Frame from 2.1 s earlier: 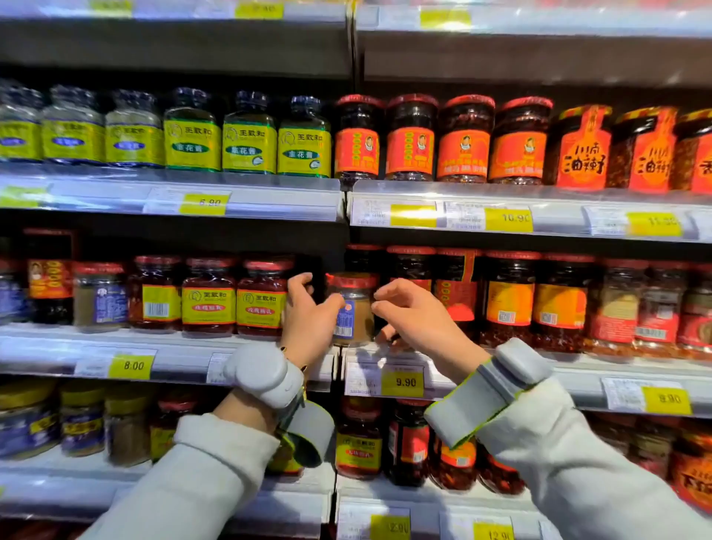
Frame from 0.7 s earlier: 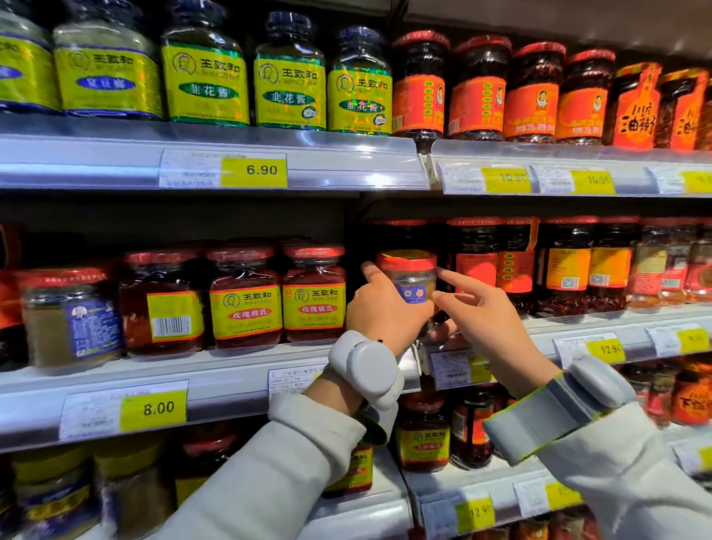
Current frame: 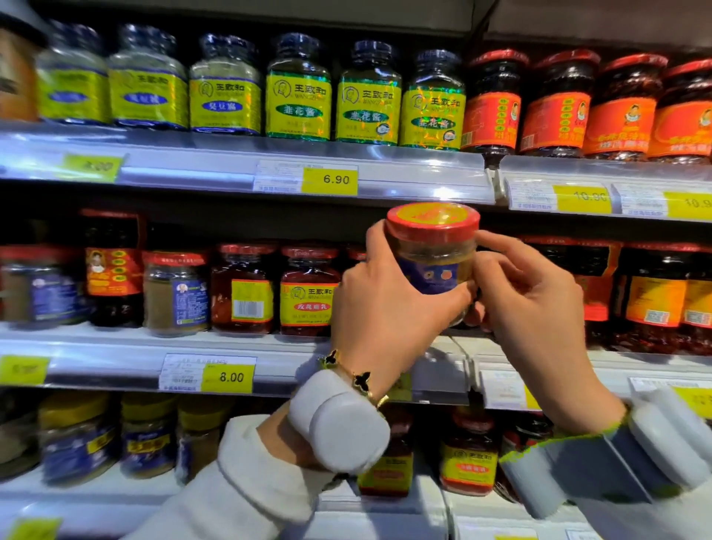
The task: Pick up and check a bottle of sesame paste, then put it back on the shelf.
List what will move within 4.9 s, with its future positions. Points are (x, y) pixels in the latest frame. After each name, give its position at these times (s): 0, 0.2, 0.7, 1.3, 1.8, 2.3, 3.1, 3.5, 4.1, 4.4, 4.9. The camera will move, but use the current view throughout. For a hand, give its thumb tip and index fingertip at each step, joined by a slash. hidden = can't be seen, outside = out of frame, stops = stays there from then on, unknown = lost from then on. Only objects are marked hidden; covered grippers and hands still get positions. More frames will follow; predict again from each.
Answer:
sesame paste jar with red lid and blue label: (433, 262) (391, 262) (168, 272) outside outside outside (103, 278) (118, 283) (115, 290) stops
dark chili sauce jar with red label: (113, 268) (113, 268) (113, 268) (113, 268) (110, 268) (38, 257) (16, 276) (40, 277) (85, 271) (251, 274) (469, 292)
left hand: (484, 285)/(406, 222) (443, 284)/(373, 223) (199, 297)/(163, 233) (14, 290)/(0, 233) (3, 285)/outside outside (129, 288)/(84, 252) (149, 285)/(90, 251) (126, 265)/(130, 223) (328, 321)/(290, 232) (504, 318)/(449, 277)
right hand: (481, 256)/(463, 230) (439, 250)/(416, 224) (219, 255)/(190, 250) (100, 235)/(159, 229) (79, 223)/(144, 245) (16, 234)/(99, 192) (35, 246)/(109, 188) (57, 248)/(140, 192) (125, 238)/(180, 202) (247, 225)/(313, 182) (449, 270)/(510, 193)

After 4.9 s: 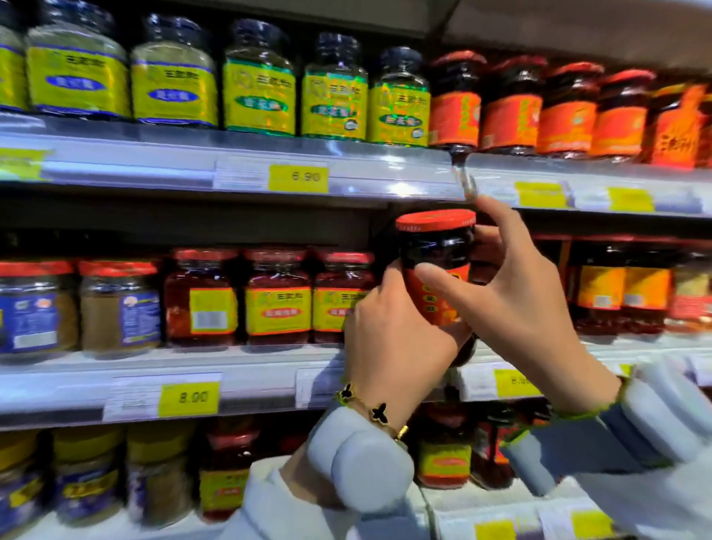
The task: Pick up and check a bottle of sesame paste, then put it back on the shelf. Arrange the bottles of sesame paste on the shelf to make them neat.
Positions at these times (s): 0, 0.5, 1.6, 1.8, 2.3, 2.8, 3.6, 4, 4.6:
sesame paste jar with red lid and blue label: (33, 310) (33, 310) (33, 310) (33, 310) (37, 311) (40, 313) (63, 311) stops
dark chili sauce jar with red label: (437, 287) (449, 271) (435, 278) (435, 278) hidden hidden hidden hidden hidden
left hand: (469, 311)/(414, 274) (464, 284)/(415, 267) (413, 284)/(399, 233) (339, 277)/(345, 234) (10, 274)/(24, 230) outside outside outside outside
right hand: (416, 266)/(469, 188) (469, 286)/(473, 263) (422, 280)/(410, 271) (349, 274)/(337, 266) (34, 281)/(40, 270) outside outside outside outside

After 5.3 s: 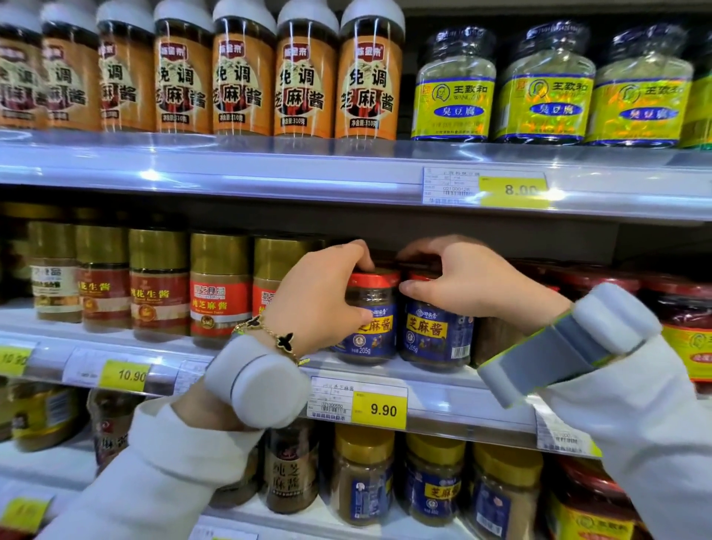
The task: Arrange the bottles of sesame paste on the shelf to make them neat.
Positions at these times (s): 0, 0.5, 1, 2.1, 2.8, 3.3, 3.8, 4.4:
sesame paste jar with red lid and blue label: (367, 317) (368, 318) (367, 318) (365, 317) (342, 304) stops
sesame paste jar with red lid and blue label: (501, 336) (501, 336) (501, 336) (501, 336) (517, 330) (519, 331) (516, 331) (513, 331)
left hand: (375, 310)/(375, 271) (388, 308)/(392, 262) (375, 307)/(391, 264) (407, 297)/(402, 253) (473, 288)/(482, 262) stops
right hand: (400, 277)/(393, 248) (431, 286)/(413, 269) (432, 285)/(411, 268) (482, 270)/(462, 266) (488, 287)/(488, 265) (502, 284)/(500, 267) (505, 290)/(502, 269) (512, 289)/(497, 268)

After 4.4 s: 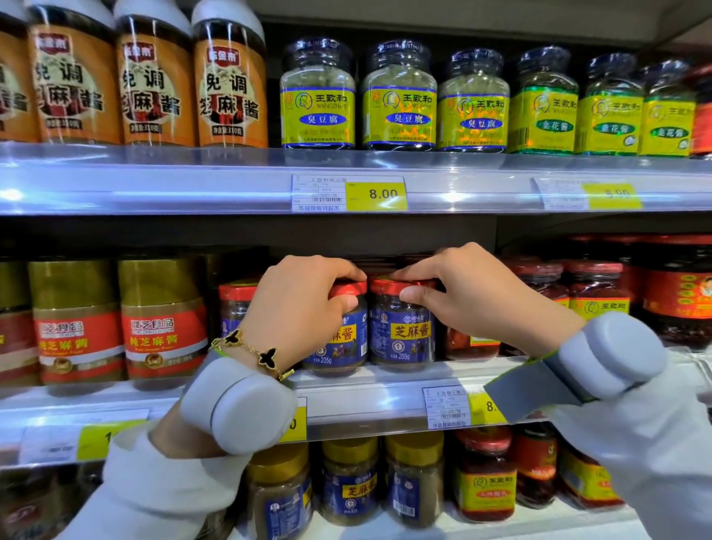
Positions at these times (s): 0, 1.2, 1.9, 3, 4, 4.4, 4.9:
sesame paste jar with red lid and blue label: (402, 324) (381, 316) stops
square red bean curd jar with yellow label: (472, 334) (472, 310) (486, 309) (527, 290) (502, 308) (487, 311) (490, 312)
left hand: (356, 289)/(369, 266) (498, 274)/(447, 251) (508, 274)/(452, 247) (554, 292)/(456, 231) (502, 311)/(457, 238) (497, 301)/(445, 252) (502, 282)/(459, 263)
right hand: (394, 285)/(382, 267) (531, 287)/(505, 257) (524, 298)/(501, 262) (500, 335)/(521, 248) (496, 327)/(488, 251) (489, 312)/(466, 253) (496, 279)/(467, 254)

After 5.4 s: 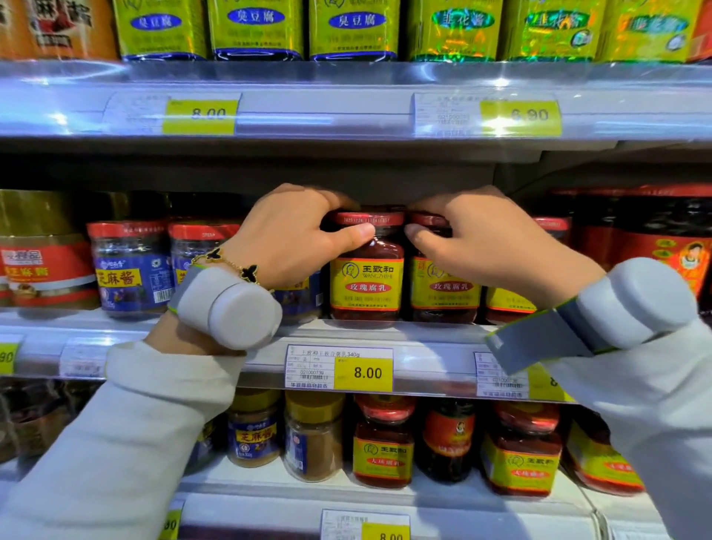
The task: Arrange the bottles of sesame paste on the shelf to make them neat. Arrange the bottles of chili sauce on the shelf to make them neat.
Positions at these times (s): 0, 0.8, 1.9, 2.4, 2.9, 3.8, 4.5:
dark chili sauce jar with red label: (670, 251) (670, 251) (670, 251) (670, 251) (670, 251) (653, 259) (669, 259)
square red bean curd jar with yellow label: (366, 267) (367, 268) (380, 274) stops
left hand: (374, 227)/(362, 201) (375, 225)/(365, 204) (461, 225)/(459, 200) (464, 225)/(472, 194) (654, 278)/(669, 222) (672, 287)/(607, 251) outside
right hand: (406, 222)/(405, 215) (404, 218)/(428, 234) (489, 221)/(479, 210) (533, 224)/(526, 190) (707, 305)/(647, 284) outside outside

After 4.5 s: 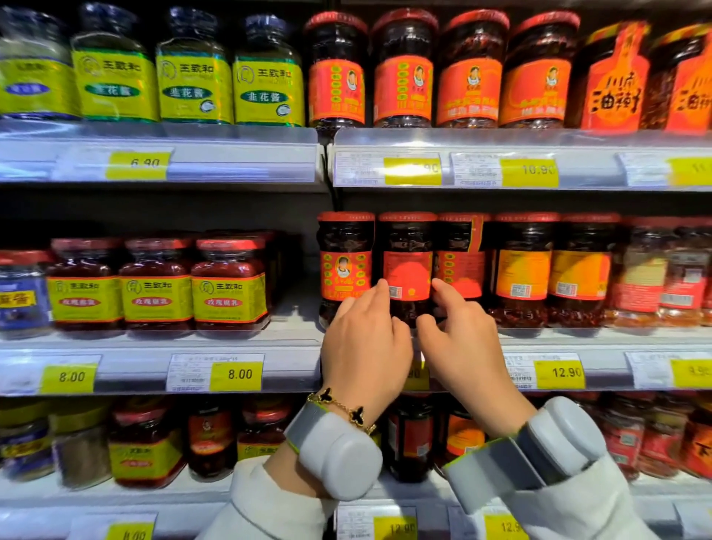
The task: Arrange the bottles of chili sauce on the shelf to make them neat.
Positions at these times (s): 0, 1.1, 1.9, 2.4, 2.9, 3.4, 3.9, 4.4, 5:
left hand: (396, 307)/(384, 264) (393, 313)/(390, 279) (388, 320)/(384, 289) (387, 319)/(382, 285) (385, 314)/(380, 279) (435, 313)/(437, 278) (462, 312)/(442, 274) (472, 309)/(436, 264) (479, 312)/(441, 276)
right hand: (423, 313)/(429, 270) (438, 308)/(439, 275) (431, 316)/(431, 285) (428, 320)/(428, 284) (430, 323)/(428, 287) (478, 320)/(476, 285) (472, 320)/(479, 275) (473, 318)/(474, 291) (491, 323)/(484, 284)

